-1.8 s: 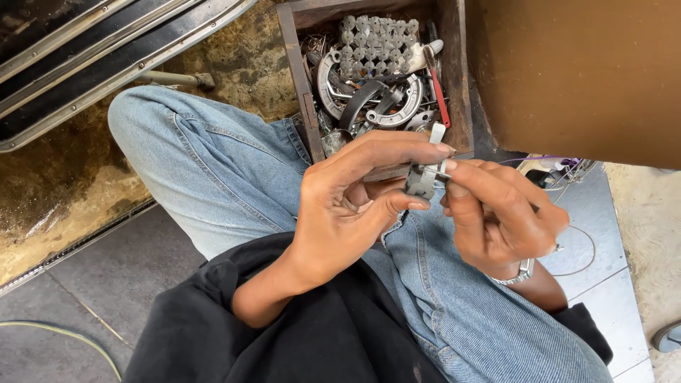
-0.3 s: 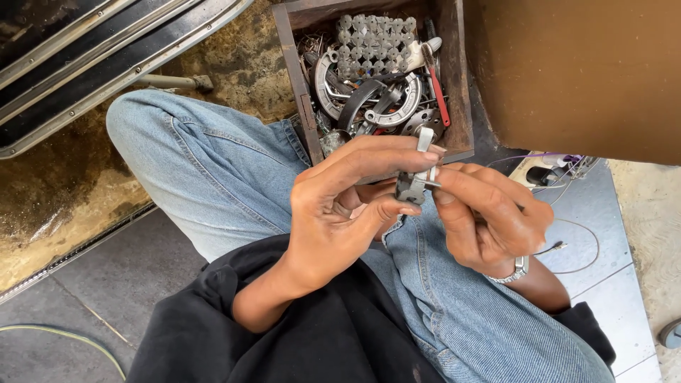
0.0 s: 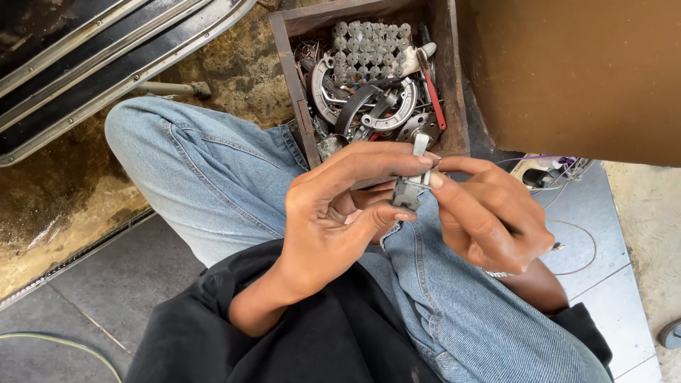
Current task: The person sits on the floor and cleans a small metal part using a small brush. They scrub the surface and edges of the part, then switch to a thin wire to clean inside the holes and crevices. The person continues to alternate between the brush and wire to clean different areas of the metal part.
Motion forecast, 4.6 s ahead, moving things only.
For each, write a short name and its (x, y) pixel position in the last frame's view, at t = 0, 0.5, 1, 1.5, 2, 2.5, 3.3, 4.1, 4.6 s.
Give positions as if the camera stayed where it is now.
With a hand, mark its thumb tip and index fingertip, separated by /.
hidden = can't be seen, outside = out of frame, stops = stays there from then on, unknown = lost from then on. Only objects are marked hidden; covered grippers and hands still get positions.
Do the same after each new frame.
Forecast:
gray metal spring hose clamp: (410, 186) (410, 186) (412, 185) (406, 184) (402, 188) (407, 187) (406, 194) (411, 214) (402, 194)
thin flat metal blade tool: (428, 187) (431, 190) (432, 187) (427, 179) (419, 187) (425, 188) (429, 192) (444, 188) (420, 187)
left hand: (405, 208)/(416, 166) (407, 205)/(416, 169) (412, 208)/(418, 167) (406, 217)/(413, 164) (403, 214)/(407, 168) (397, 210)/(410, 163) (402, 217)/(408, 170) (397, 221)/(411, 208) (398, 206)/(402, 196)
right hand: (438, 187)/(438, 185) (443, 184)/(445, 173) (446, 182)/(448, 174) (440, 186)/(443, 182) (436, 190)/(433, 180) (440, 194)/(439, 187) (438, 187)/(440, 175) (435, 210)/(439, 201) (427, 187)/(426, 172)

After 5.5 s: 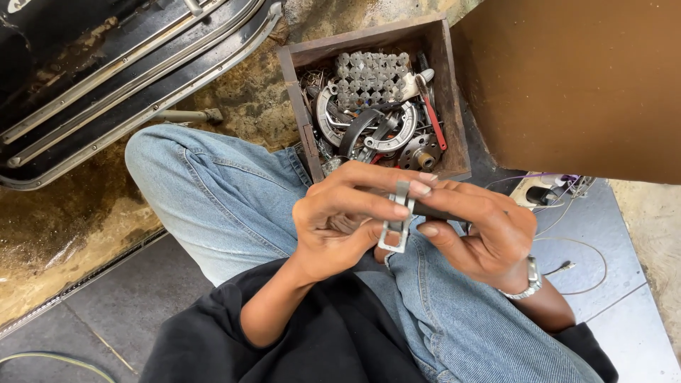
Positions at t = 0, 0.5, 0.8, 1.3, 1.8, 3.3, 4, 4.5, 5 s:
gray metal spring hose clamp: (397, 221) (403, 211) (399, 191) (401, 185) (392, 183) (387, 184) (394, 200) (407, 198) (417, 191)
thin flat metal blade tool: (436, 211) (466, 205) (468, 198) (470, 187) (470, 189) (410, 197) (413, 204) (423, 193) (446, 184)
left hand: (391, 224)/(395, 219) (401, 232)/(401, 211) (400, 219)/(397, 171) (399, 209)/(402, 162) (395, 212)/(388, 162) (387, 208)/(384, 165) (392, 211)/(395, 186) (404, 206)/(408, 188) (404, 196)/(417, 181)
right hand: (415, 222)/(429, 196) (462, 216)/(466, 168) (485, 190)/(483, 198) (437, 193)/(462, 186) (439, 186)/(422, 174) (427, 193)/(414, 179) (430, 211)/(420, 192) (436, 197)/(431, 182) (457, 187)/(474, 161)

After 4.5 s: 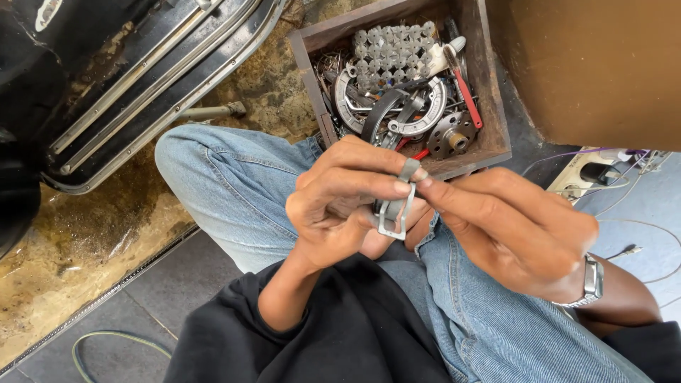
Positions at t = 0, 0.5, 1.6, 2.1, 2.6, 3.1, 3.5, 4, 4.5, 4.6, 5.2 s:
gray metal spring hose clamp: (397, 203) (401, 199) (402, 184) (400, 181) (397, 178) (388, 180) (400, 185) (403, 193) (399, 189) (402, 190) (402, 196)
thin flat metal blade tool: (422, 191) (448, 181) (429, 178) (424, 176) (425, 164) (416, 176) (424, 168) (425, 183) (416, 181) stops
left hand: (394, 212)/(397, 191) (386, 205)/(401, 186) (392, 188)/(405, 171) (392, 190)/(404, 170) (391, 183)/(398, 170) (377, 173)/(392, 168) (394, 182)/(395, 174) (403, 191)/(407, 186) (393, 187)/(401, 181) (391, 186)/(403, 183) (400, 185)/(404, 189)
right hand: (439, 195)/(429, 181) (462, 183)/(478, 155) (441, 182)/(446, 171) (444, 186)/(443, 170) (448, 175)/(448, 158) (434, 187)/(432, 163) (442, 171)/(448, 153) (438, 186)/(435, 171) (429, 188)/(428, 169) (432, 191)/(432, 175) (429, 188)/(431, 173)

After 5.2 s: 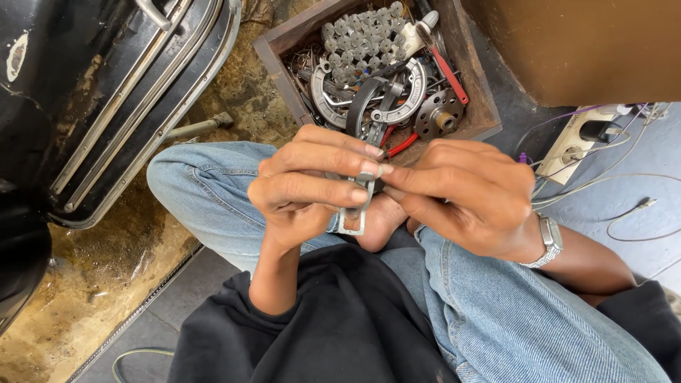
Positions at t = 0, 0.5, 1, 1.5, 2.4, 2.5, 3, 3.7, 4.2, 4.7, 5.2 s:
gray metal spring hose clamp: (358, 204) (362, 217) (365, 202) (388, 194) (396, 201) (397, 204) (405, 197) (382, 148) (382, 155) (384, 157) (377, 167)
thin flat metal blade tool: (380, 186) (398, 191) (421, 195) (414, 183) hidden hidden hidden (414, 137) (421, 151) (408, 144) (404, 158)
left hand: (355, 194)/(358, 198) (354, 212)/(363, 213) (365, 186)/(364, 202) (388, 207)/(385, 173) (393, 235)/(389, 173) (392, 245)/(386, 174) (406, 229)/(390, 165) (381, 166)/(383, 139) (380, 174)/(376, 139) (389, 175)/(379, 145) (383, 188)/(362, 147)
right hand: (393, 188)/(388, 175) (398, 193)/(399, 181) (406, 200)/(413, 186) (413, 183)/(422, 174) (434, 192)/(431, 199) (435, 190)/(435, 203) (434, 214)/(450, 211) (431, 146)/(434, 154) (410, 166)/(429, 177) (418, 160)/(440, 178) (408, 174)/(432, 174)

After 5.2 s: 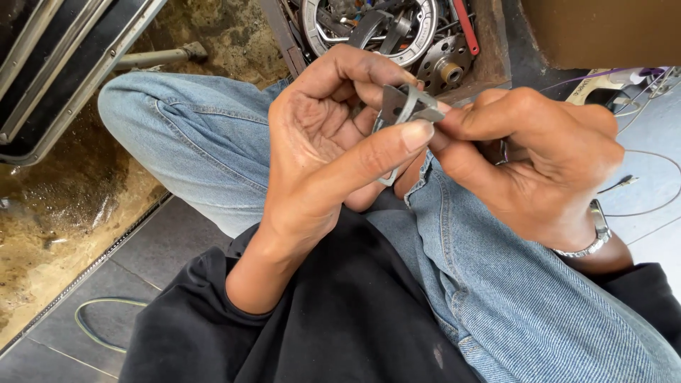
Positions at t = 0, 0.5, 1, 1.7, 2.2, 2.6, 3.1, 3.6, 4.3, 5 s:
gray metal spring hose clamp: (404, 115) (402, 127) (405, 137) (394, 159) (433, 225) (452, 241) (398, 275) (393, 284) (400, 295) (404, 297)
thin flat metal blade tool: (426, 113) (428, 147) (418, 143) (417, 162) (457, 212) (488, 195) (486, 217) (475, 229) (502, 232) (491, 242)
left hand: (409, 144)/(386, 88) (404, 154)/(388, 90) (403, 166)/(393, 93) (381, 195)/(393, 121) (435, 269)/(433, 185) (471, 284)/(441, 158) (414, 309)/(382, 238) (414, 322)/(380, 259) (428, 331)/(389, 268) (426, 333)/(389, 274)
right hand: (427, 133)/(459, 134) (425, 148)/(452, 151) (421, 169)/(449, 161) (422, 197)/(434, 174) (467, 239)/(496, 219) (475, 207)/(524, 209) (474, 220)/(481, 211) (488, 234)/(498, 229) (507, 235)/(507, 230) (500, 253)/(524, 244)

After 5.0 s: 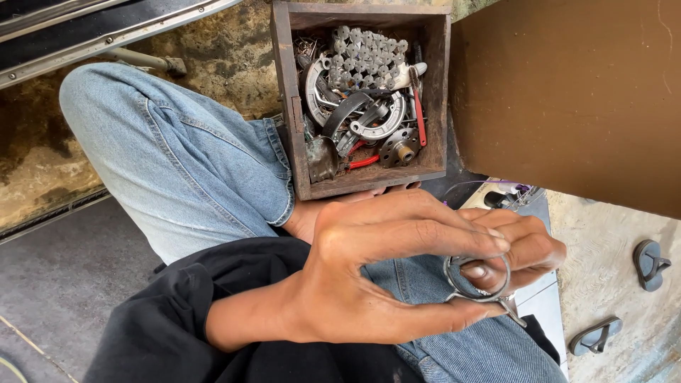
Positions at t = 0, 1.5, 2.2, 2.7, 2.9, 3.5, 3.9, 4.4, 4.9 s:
gray metal spring hose clamp: (478, 276) (476, 290) (470, 292) (463, 302) (462, 302) (465, 292) (461, 289) (457, 292) (452, 277)
left hand: (479, 309)/(487, 251) (468, 324)/(490, 272) (452, 303)/(488, 288) (441, 311)/(480, 298) (446, 317)/(482, 301) (446, 308)/(476, 286) (440, 306)/(474, 281) (439, 310)/(471, 289) (434, 298)/(462, 273)
right hand: (476, 275)/(495, 268) (460, 281)/(463, 278) (498, 258)/(494, 256) (495, 312)/(489, 274) (480, 261)/(471, 265) (459, 284)/(479, 261) (472, 296)/(481, 290) (472, 303)/(480, 295) (461, 282)/(482, 280)

